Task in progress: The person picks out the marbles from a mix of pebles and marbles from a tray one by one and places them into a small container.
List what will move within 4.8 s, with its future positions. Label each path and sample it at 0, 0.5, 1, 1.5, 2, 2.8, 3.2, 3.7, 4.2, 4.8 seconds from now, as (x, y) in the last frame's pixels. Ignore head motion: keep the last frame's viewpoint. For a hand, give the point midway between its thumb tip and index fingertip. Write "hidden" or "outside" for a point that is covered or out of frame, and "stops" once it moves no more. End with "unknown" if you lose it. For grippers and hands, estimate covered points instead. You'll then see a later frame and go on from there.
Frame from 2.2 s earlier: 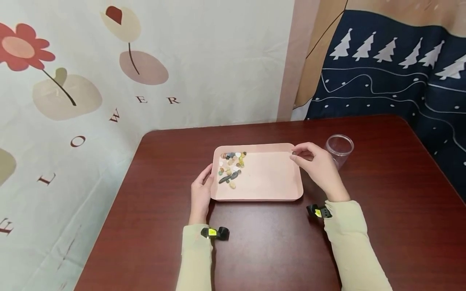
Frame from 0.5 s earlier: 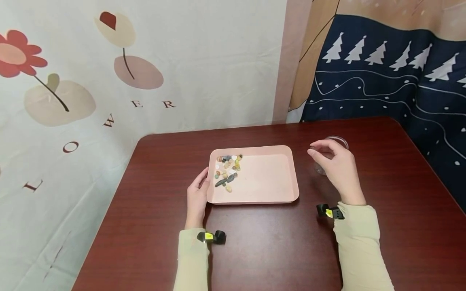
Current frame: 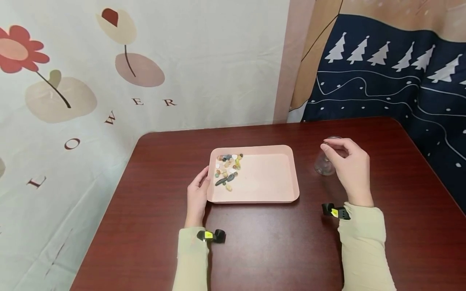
dark glass marble: (323, 143) (333, 142) (341, 141) (345, 143) (344, 143) hidden hidden hidden hidden hidden
right hand: (319, 143) (330, 141) (338, 140) (342, 141) (339, 142) stops

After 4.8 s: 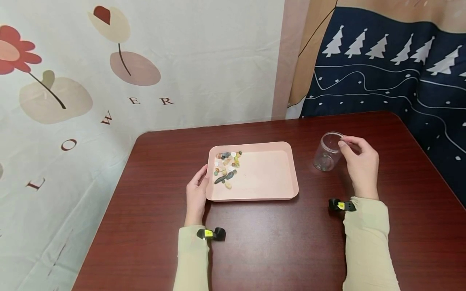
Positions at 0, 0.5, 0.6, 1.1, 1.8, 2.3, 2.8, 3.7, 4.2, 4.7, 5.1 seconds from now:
right hand: (337, 139) (339, 137) (339, 137) (342, 134) (331, 134) (323, 135) (314, 137) (291, 139) (269, 146) (255, 156) (247, 159)

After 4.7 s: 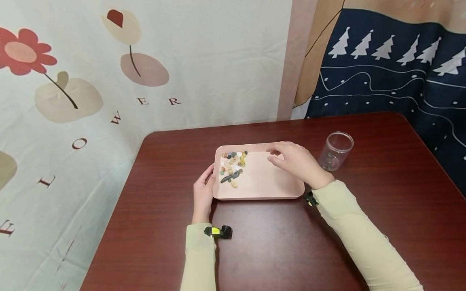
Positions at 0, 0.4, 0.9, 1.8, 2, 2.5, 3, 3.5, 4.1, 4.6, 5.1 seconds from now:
right hand: (261, 155) (253, 158) (246, 158) (240, 159) (238, 159) (235, 162) (240, 163) stops

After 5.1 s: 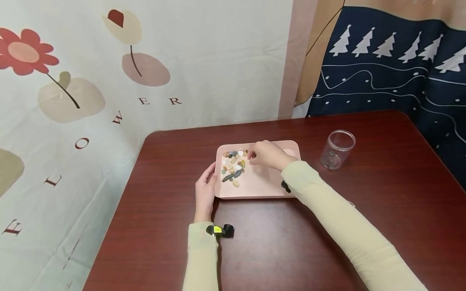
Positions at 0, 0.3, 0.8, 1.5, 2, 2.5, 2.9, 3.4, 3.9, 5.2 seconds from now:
yellow-green marble: (249, 158) (249, 159) (249, 163) (256, 165) (267, 164) (279, 161) (288, 156) (298, 149) (326, 137) (354, 136)
right hand: (243, 161) (242, 163) (244, 166) (249, 167) (259, 166) (271, 163) (279, 157) (291, 149) (319, 136) (347, 135)

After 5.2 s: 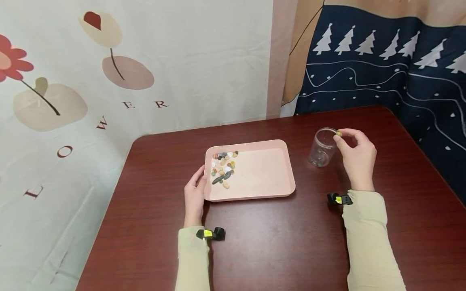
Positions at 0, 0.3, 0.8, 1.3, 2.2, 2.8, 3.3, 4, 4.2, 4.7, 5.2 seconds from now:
right hand: (333, 132) (332, 132) (330, 133) (331, 133) (334, 130) (332, 128) (324, 130) (310, 133) (303, 135) (285, 140) (267, 142)

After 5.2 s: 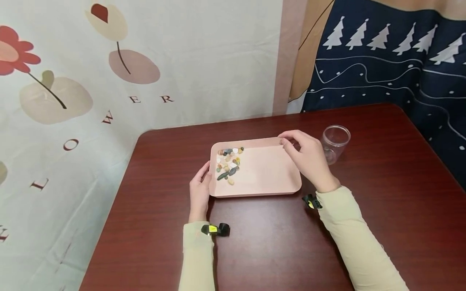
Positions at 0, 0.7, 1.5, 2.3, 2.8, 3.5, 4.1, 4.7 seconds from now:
right hand: (274, 139) (252, 143) (237, 157) (231, 165) (230, 169) (231, 171) (232, 169) (232, 167)

